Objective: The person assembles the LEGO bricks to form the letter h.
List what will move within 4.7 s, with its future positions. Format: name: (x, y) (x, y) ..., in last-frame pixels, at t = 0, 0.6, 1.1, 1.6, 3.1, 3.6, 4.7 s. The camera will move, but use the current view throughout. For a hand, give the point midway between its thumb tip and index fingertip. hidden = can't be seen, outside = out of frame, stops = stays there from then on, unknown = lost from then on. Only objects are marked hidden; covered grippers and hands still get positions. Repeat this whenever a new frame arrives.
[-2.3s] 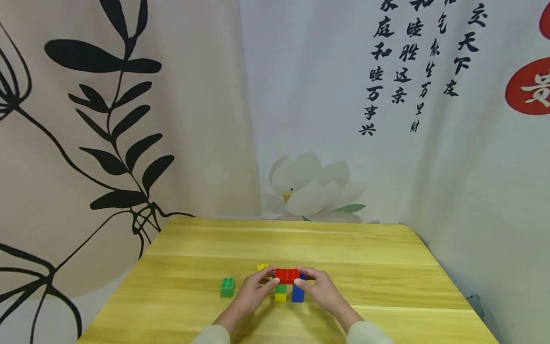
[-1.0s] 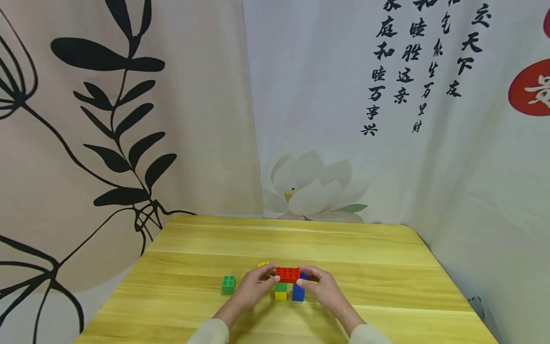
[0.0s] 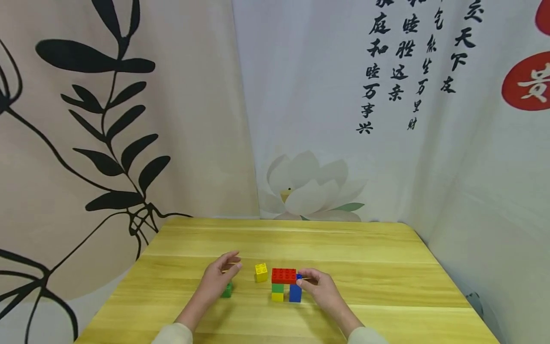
green square LEGO brick: (227, 290) (227, 290) (227, 290) (226, 288) (234, 264) (245, 250) (273, 256)
left hand: (236, 256) (215, 258) (212, 274) (217, 282) (227, 259) (239, 246) (266, 252)

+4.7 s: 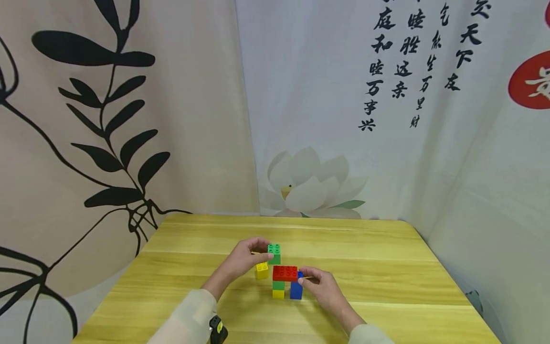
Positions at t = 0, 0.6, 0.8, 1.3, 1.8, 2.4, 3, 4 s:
green square LEGO brick: (274, 254) (278, 261) (279, 264) stops
left hand: (267, 250) (271, 257) (272, 259) (274, 258) (275, 262) (274, 261) (260, 249) (251, 262)

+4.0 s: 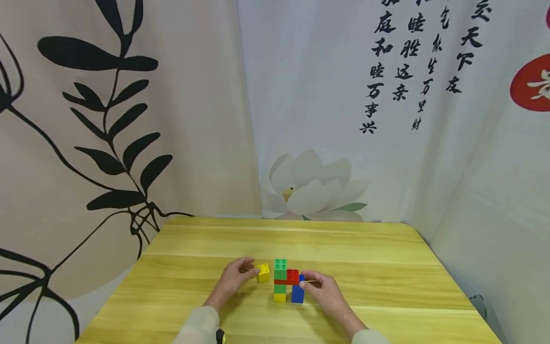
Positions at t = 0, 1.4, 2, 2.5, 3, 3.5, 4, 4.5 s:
yellow square LEGO brick: (263, 273) (260, 270) (262, 254) (264, 242) (270, 240) (276, 247) (279, 254) (283, 255)
left hand: (252, 265) (254, 268) (255, 252) (257, 238) (263, 238) (269, 243) (272, 250) (275, 252)

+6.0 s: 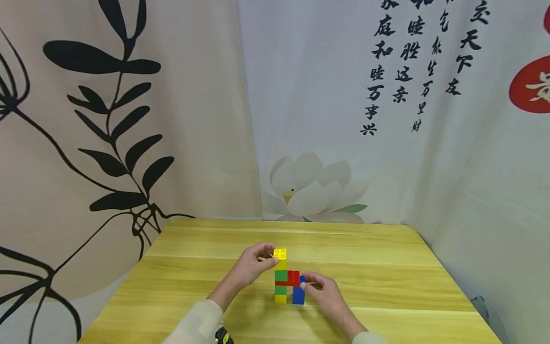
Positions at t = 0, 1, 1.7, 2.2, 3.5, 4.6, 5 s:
green square LEGO brick: (281, 275) (281, 275) (281, 275) (281, 275) (281, 275) (281, 263) (281, 259)
yellow square LEGO brick: (280, 259) (282, 260) (282, 260) (281, 259) (281, 258) (282, 247) (282, 243)

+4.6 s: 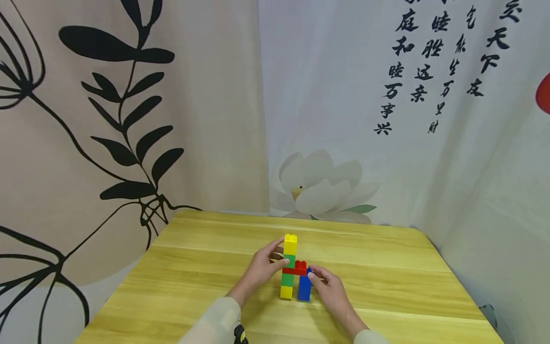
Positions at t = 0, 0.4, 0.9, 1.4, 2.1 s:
left hand: (282, 247) (280, 251) (279, 258) (281, 262) (282, 266)
right hand: (304, 269) (302, 274) (302, 277) (303, 281) (304, 284)

